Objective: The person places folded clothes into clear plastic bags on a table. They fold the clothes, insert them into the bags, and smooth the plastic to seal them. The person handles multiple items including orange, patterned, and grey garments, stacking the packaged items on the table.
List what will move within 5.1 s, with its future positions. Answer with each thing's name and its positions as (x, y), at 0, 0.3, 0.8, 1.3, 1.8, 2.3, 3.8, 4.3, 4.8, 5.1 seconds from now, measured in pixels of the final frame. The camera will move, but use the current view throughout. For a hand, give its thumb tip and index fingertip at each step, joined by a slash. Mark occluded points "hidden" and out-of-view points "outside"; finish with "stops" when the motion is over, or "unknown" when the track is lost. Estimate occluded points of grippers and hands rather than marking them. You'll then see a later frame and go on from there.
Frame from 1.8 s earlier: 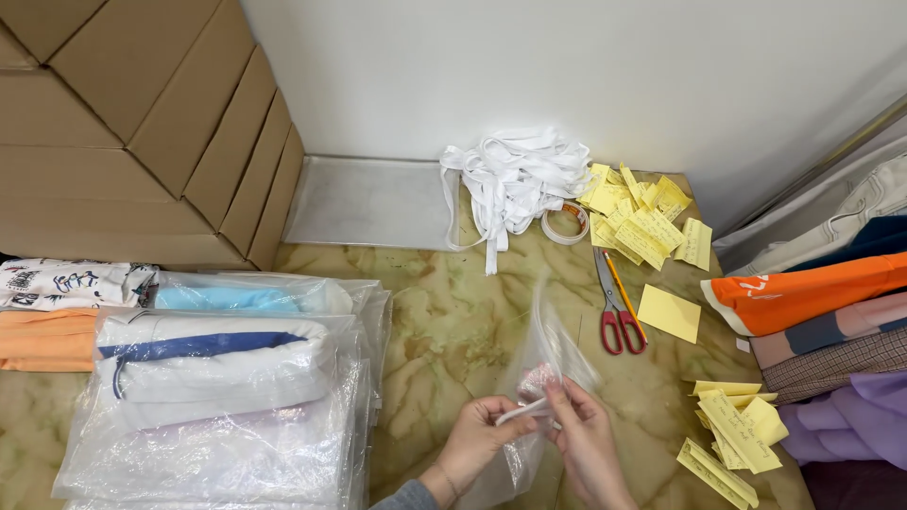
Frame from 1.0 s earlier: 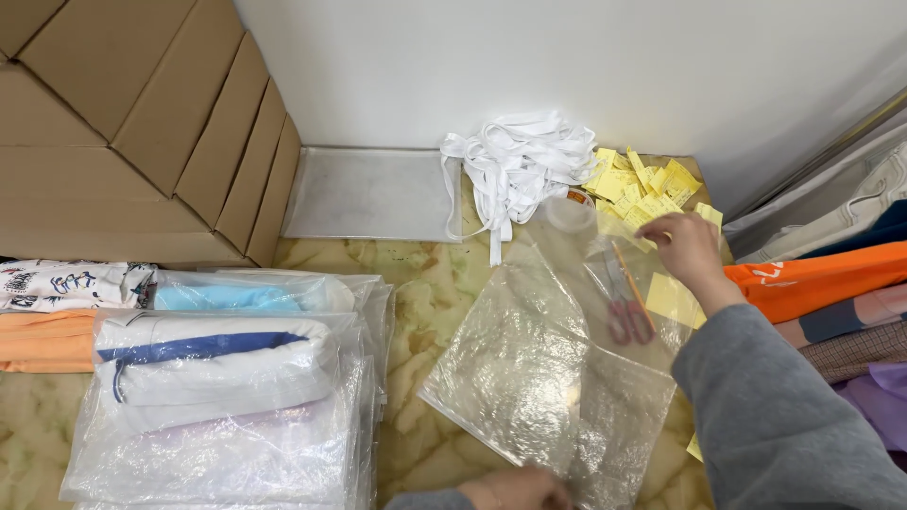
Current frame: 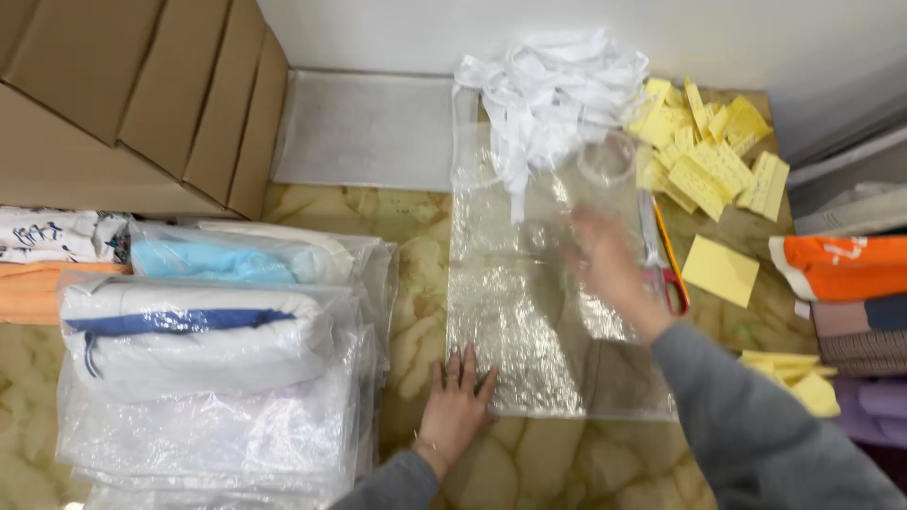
clear plastic zip bag: (556, 269) (564, 270) (569, 271) (558, 273) (547, 286) (547, 286) (547, 286) (556, 273) (587, 332) (585, 427)
folded orange garment: (43, 290) (43, 290) (43, 290) (43, 290) (43, 290) (43, 290) (379, 426) outside outside (557, 336)
left hand: (497, 422)/(498, 364) (475, 420)/(491, 380) (477, 406)/(472, 400) (468, 404)/(467, 396) (307, 450)/(327, 402) outside/(19, 367) (319, 438)/(351, 396) (513, 404)/(512, 389) (550, 464)/(538, 462) outside
right hand: (569, 253)/(573, 206) (514, 434)/(514, 408) (498, 410)/(498, 403) (665, 413)/(669, 404) (520, 362)/(521, 331) (158, 336)/(160, 321) (357, 445)/(378, 402) outside/(613, 506) (597, 505)/(569, 489) (576, 335)/(547, 325)

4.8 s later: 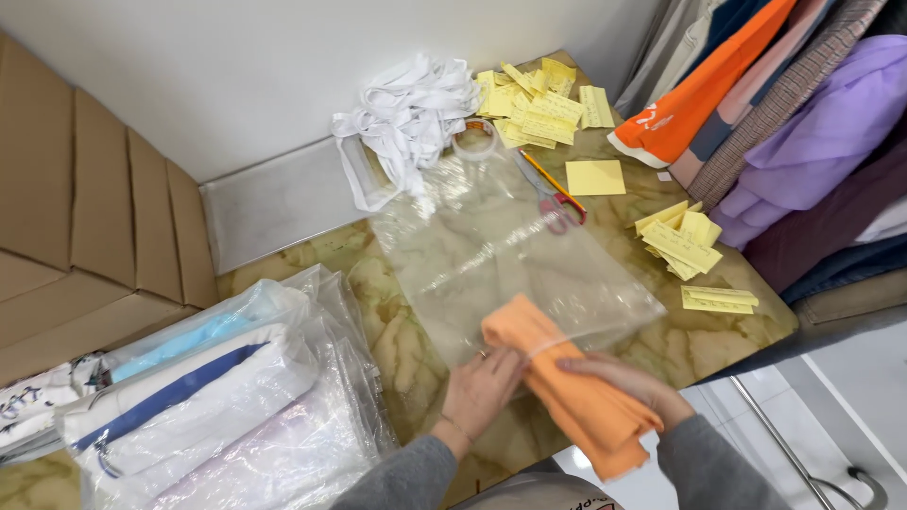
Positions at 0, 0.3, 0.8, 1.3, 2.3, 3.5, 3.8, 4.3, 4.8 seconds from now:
clear plastic zip bag: (503, 255) (520, 309) (513, 291) (502, 297) (507, 311) (547, 360) (534, 344) (538, 355) (534, 355)
folded orange garment: (570, 385) (498, 281) (453, 214) (451, 212) (451, 212) (500, 273) (525, 322) (518, 320) (525, 324)
left hand: (523, 363)/(513, 366) (552, 413)/(534, 427) (539, 404)/(531, 417) (516, 453)/(531, 433) (496, 488)/(489, 449) (460, 427)/(456, 404) (454, 428)/(471, 442) (518, 362)/(488, 330) (517, 365)/(487, 333)
right hand: (559, 363)/(544, 372) (501, 265)/(482, 273) (446, 211)/(451, 211) (554, 379)/(538, 371) (659, 378)/(643, 345) (644, 333)/(621, 331) (637, 323)/(644, 342) (543, 339)/(533, 294) (539, 344)/(531, 303)

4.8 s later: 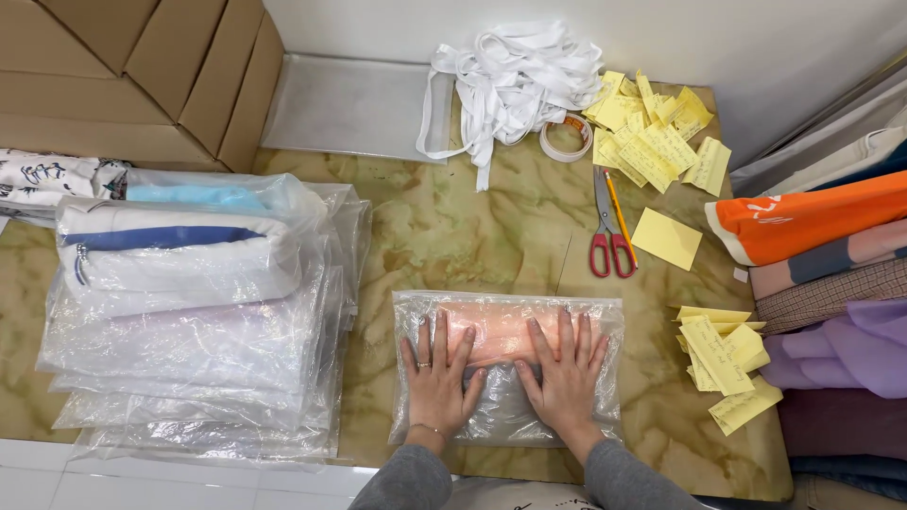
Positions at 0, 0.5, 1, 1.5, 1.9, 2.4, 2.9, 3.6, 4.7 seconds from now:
clear plastic zip bag: (506, 370) (509, 368) (508, 368) (514, 288) (498, 325) (494, 359) (491, 351) (507, 345) (235, 283)
folded orange garment: (516, 334) (514, 335) (520, 333) (508, 278) (499, 288) (501, 322) (500, 316) (508, 307) (255, 234)
left hand: (485, 370)/(473, 326) (486, 367)/(473, 328) (415, 298)/(378, 292) (392, 246)/(383, 232) (389, 392)/(398, 383) (480, 372)/(462, 327) (482, 370)/(470, 323) (409, 313)/(410, 327) (84, 233)/(88, 243)
right hand: (517, 363)/(530, 321) (516, 360)/(529, 322) (603, 303)/(623, 300) (642, 252)/(646, 249) (611, 381)/(609, 367) (532, 355)/(560, 310) (509, 353)/(525, 311) (586, 314)/(586, 313) (336, 245)/(344, 248)

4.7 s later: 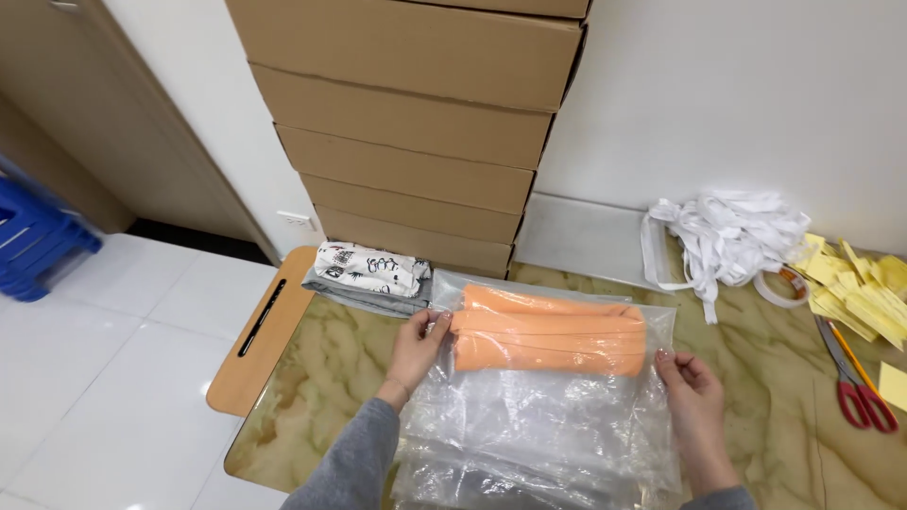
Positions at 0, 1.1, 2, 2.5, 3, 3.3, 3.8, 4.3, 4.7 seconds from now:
clear plastic zip bag: (546, 375) (542, 380) (520, 378) stops
folded orange garment: (548, 333) (549, 345) (533, 343) stops
clear plastic zip bag: (584, 241) (584, 241) (595, 215) (785, 454) outside (856, 502) (836, 446) (834, 428) (773, 406)
left hand: (446, 316)/(441, 324) (572, 364)/(556, 313) (611, 366)/(613, 362) (665, 418)/(698, 439) (723, 486)/(714, 475) outside outside (752, 456)/(739, 415) outside/(741, 509)
right hand: (659, 356)/(663, 360) (672, 321)/(674, 307) (652, 232)/(650, 232) outside outside (860, 503)/(838, 483) outside outside (845, 295)/(843, 286)

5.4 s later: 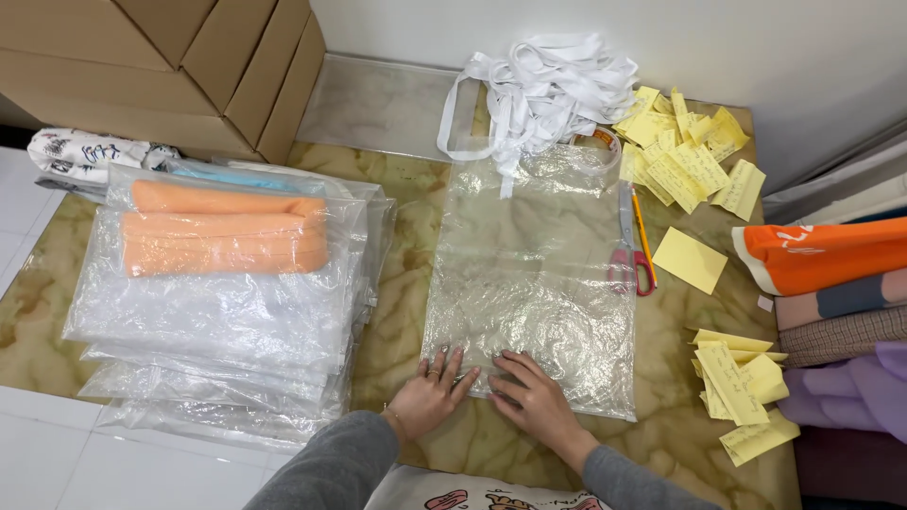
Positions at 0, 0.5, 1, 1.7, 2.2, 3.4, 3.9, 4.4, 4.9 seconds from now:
folded white patterned garment: (99, 153) (99, 153) (99, 153) (99, 153) (99, 153) (99, 153) (99, 153) (98, 156) outside
left hand: (453, 394)/(478, 369) (458, 390)/(477, 368) (446, 391)/(449, 378) (603, 424)/(612, 402) (622, 409)/(622, 401) (371, 402)/(382, 361) (65, 233)/(84, 231) (84, 133)/(104, 171) outside
right hand: (490, 399)/(488, 382) (490, 396)/(486, 383) (491, 391)/(495, 385) (642, 433)/(636, 405) (633, 413)/(631, 405) (595, 366)/(581, 339) (205, 274)/(199, 267) (199, 233)/(202, 228) (152, 225)/(159, 208)

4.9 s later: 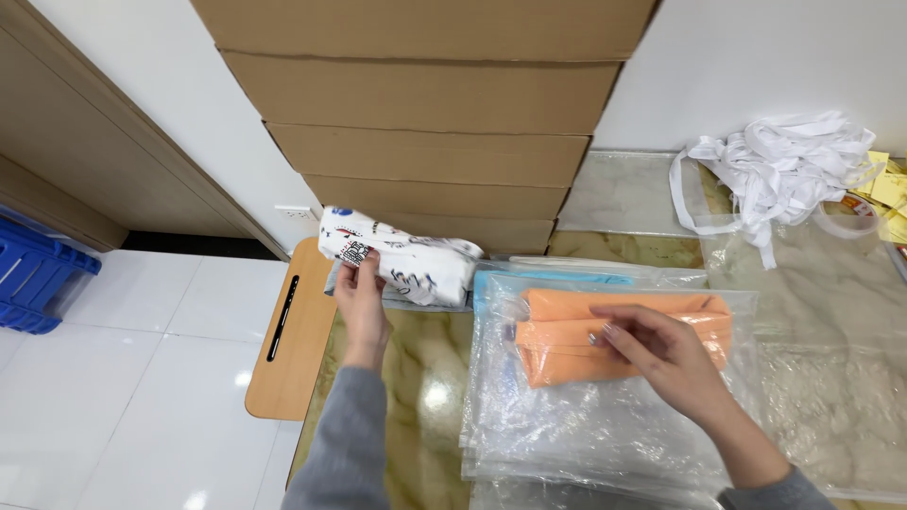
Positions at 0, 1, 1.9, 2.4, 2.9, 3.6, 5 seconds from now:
clear plastic zip bag: (822, 340) (816, 342) (843, 341) outside (895, 399) (826, 394) (836, 397)
folded white patterned garment: (397, 259) outside outside (813, 316) (777, 278) stops
left hand: (377, 255)/(374, 258) outside/(847, 479) (871, 455)/(878, 464) outside unknown
right hand: (610, 332)/(594, 314) outside outside (856, 305)/(832, 298) (811, 300)/(808, 294) outside outside

